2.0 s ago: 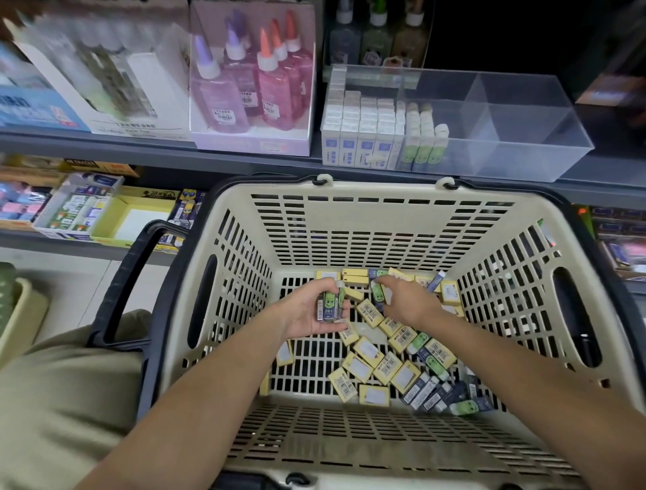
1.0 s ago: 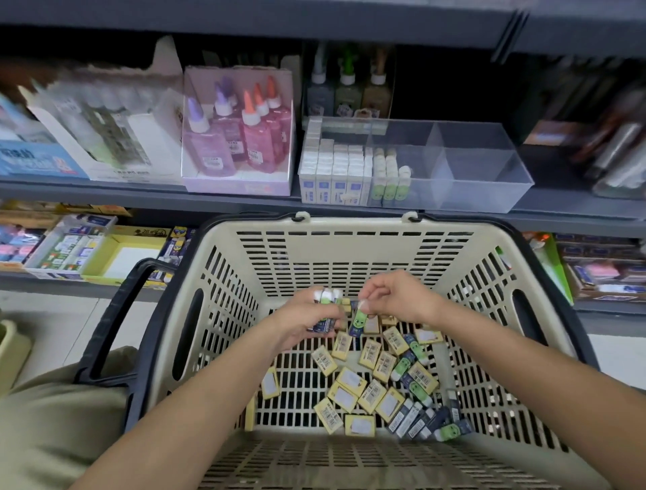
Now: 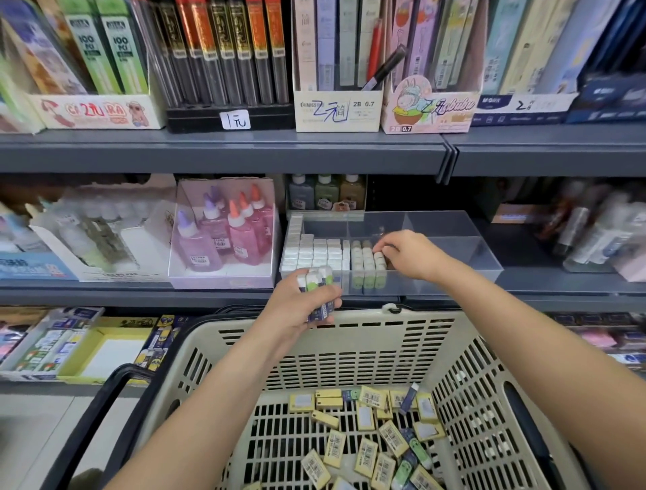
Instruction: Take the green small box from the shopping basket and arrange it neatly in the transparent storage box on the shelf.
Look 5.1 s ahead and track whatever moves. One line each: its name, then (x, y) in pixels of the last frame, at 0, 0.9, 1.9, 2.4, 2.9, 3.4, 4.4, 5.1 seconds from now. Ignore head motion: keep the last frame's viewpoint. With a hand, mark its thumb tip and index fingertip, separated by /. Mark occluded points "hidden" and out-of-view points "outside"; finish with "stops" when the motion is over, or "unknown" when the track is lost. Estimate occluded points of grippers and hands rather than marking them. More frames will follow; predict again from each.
bunch of small green and navy boxes: (317, 293) (345, 286) (337, 286) (331, 285) (333, 284) (339, 282) (357, 278) hidden
small green and navy box: hidden hidden (357, 271) (386, 233) (382, 242) hidden hidden hidden
small green and navy box: hidden hidden hidden hidden hidden (352, 273) (393, 278) (393, 278)
small green and navy box: hidden hidden hidden hidden hidden hidden (358, 278) (394, 256)
left hand: (340, 288)/(332, 280) (366, 275)/(363, 268) (360, 275)/(357, 271) (341, 277)/(341, 271) (345, 280)/(347, 271) (355, 281)/(359, 272) (360, 276)/(358, 264) (314, 266)/(319, 259)
right hand: (385, 243)/(372, 250) (397, 233)/(397, 231) (365, 261)/(360, 261) (392, 220)/(389, 219) (382, 232)/(379, 228) (368, 239)/(368, 248) (398, 247)/(391, 251) (393, 248)/(391, 251)

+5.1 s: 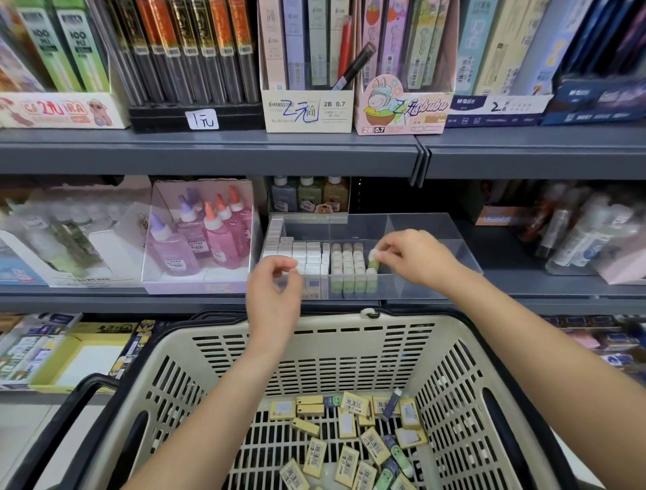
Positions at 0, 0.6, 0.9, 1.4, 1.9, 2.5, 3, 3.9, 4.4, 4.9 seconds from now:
bunch of small green and navy boxes: hidden hidden hidden hidden hidden outside (341, 434) (324, 440) (309, 433) (296, 434)
small green and navy box: (392, 402) (392, 402) (392, 402) (392, 402) (392, 402) (392, 402) (392, 402) (392, 402) (389, 413) (299, 437)
left hand: (291, 271)/(295, 263) (274, 288)/(274, 276) (319, 359)/(324, 350) (380, 480)/(377, 471) outside/(398, 457) outside/(367, 478) (353, 448)/(337, 405) (335, 412)/(338, 418) (316, 417)/(320, 417) (312, 408)/(317, 419)
right hand: (373, 252)/(372, 254) (385, 256)/(375, 252) (388, 339)/(375, 326) (414, 422)/(427, 436) (414, 412)/(413, 421) (402, 443)/(400, 435) (352, 465)/(350, 440) (397, 399)/(389, 400) (396, 418)/(384, 408) (298, 461)/(304, 438)

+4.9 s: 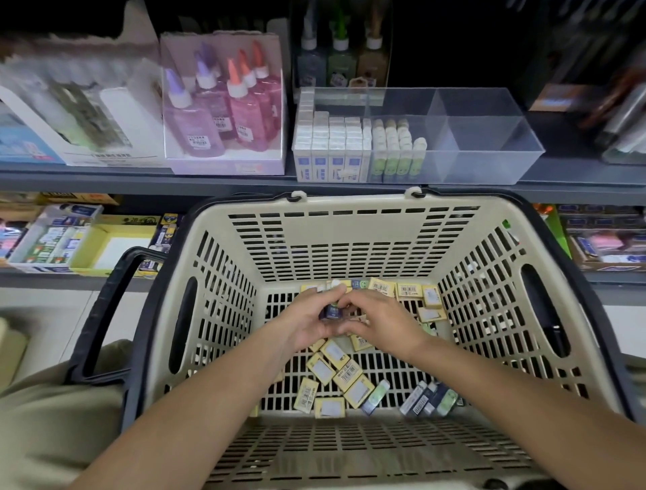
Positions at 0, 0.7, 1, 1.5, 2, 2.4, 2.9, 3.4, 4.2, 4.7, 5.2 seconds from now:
bunch of small green and navy boxes: (332, 306) (321, 305) (321, 307) (333, 311) (333, 313) (332, 311) (336, 318) (329, 324) (342, 252) (342, 194) (355, 191)
small green and navy box: (360, 284) (363, 295) (361, 290) (333, 309) hidden hidden hidden hidden hidden hidden hidden
small green and navy box: (428, 329) (428, 329) (428, 329) (425, 330) (423, 330) (400, 303) (341, 315) (332, 326) (345, 253) (348, 193) (361, 190)
small green and navy box: (376, 396) (376, 396) (376, 396) (376, 396) (376, 396) (376, 396) (376, 396) (377, 399) (398, 204) (423, 132) (419, 143)
left hand: (347, 285)/(350, 295) (339, 294)/(333, 298) (337, 293)/(334, 295) (344, 271)/(362, 304) (346, 293)/(359, 313) (337, 286)/(358, 308) (362, 293)/(366, 313) (352, 312)/(350, 310) (366, 234)/(368, 238) (368, 169)/(367, 174) (380, 168)/(377, 172)
right hand: (336, 325)/(339, 309) (364, 295)/(370, 286) (368, 286)/(363, 289) (342, 298)/(338, 291) (421, 322)/(419, 319) (390, 310)/(400, 305) (347, 311)/(346, 292) (391, 393)/(381, 384) (410, 198)/(407, 190) (426, 122)/(419, 128) (425, 136)/(420, 151)

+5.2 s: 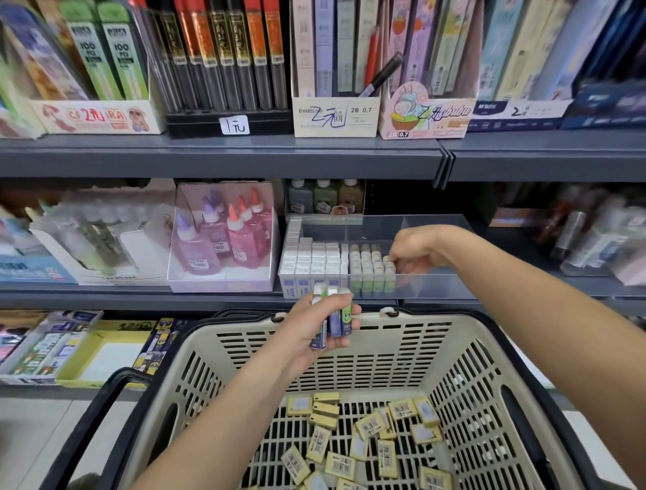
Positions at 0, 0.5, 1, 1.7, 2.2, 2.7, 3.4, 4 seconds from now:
bunch of small green and navy boxes: (331, 315) (331, 311) (333, 310) (335, 313) (327, 311) (330, 307) (326, 309) (339, 304)
right hand: (395, 258)/(392, 272) (392, 259)/(392, 276) (393, 262)/(404, 264) (414, 287)/(412, 286) (417, 288)/(411, 284) (397, 284)/(403, 264) (392, 272)/(384, 263) (400, 252)/(386, 249)

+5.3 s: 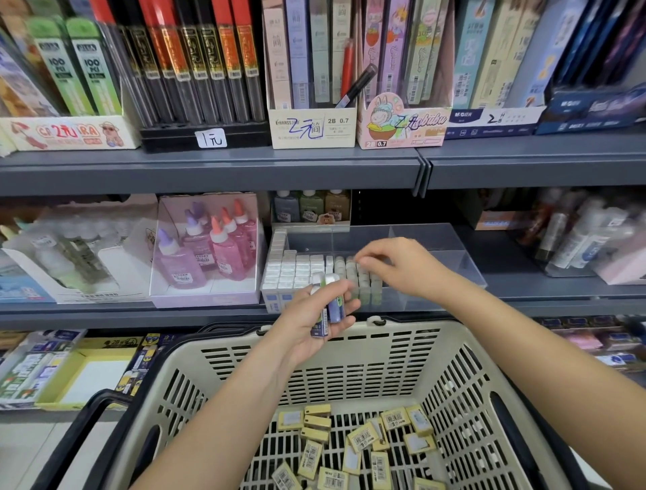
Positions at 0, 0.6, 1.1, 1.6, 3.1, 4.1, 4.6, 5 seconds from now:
bunch of small green and navy boxes: (327, 305) (339, 302) (320, 300) (323, 305) (331, 317) (343, 312) hidden hidden
small green and navy box: hidden (363, 291) (382, 241) (374, 253) hidden hidden hidden hidden
small green and navy box: hidden hidden hidden hidden hidden (343, 312) (376, 292) (396, 255)
left hand: (352, 283)/(353, 285) (364, 285)/(363, 284) (338, 281)/(340, 279) (338, 292)/(337, 288) (353, 307)/(350, 306) (345, 287)/(356, 287) (390, 281)/(369, 259) (379, 275)/(368, 260)
right hand: (359, 262)/(350, 261) (367, 279)/(365, 278) (394, 234)/(383, 231) (377, 247)/(371, 245) (386, 279)/(382, 283) (388, 268)/(387, 269) (380, 260)/(385, 276) (401, 241)/(397, 237)

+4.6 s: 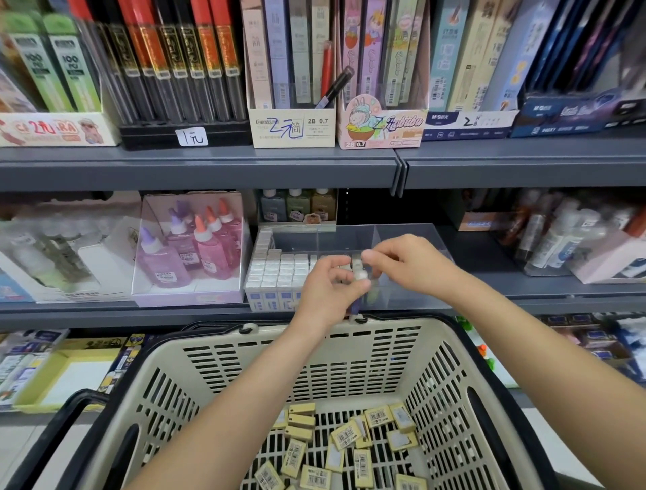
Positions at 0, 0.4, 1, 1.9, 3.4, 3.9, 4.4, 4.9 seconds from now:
small green and navy box: (357, 291) (379, 254) (367, 271) (370, 275) hidden hidden hidden hidden
left hand: (371, 279)/(352, 258) (360, 273)/(350, 259) (330, 282)/(335, 274) (328, 292)/(336, 285) (261, 291)/(249, 272) (261, 292)/(250, 274) (259, 302)/(250, 279) (361, 449)/(364, 438)
right hand: (361, 259)/(366, 275) (383, 241)/(379, 237) (367, 264)/(360, 263) (371, 240)/(374, 253) (345, 241)/(351, 274) (350, 250)/(349, 277) (362, 237)/(378, 261) (400, 429)/(395, 415)

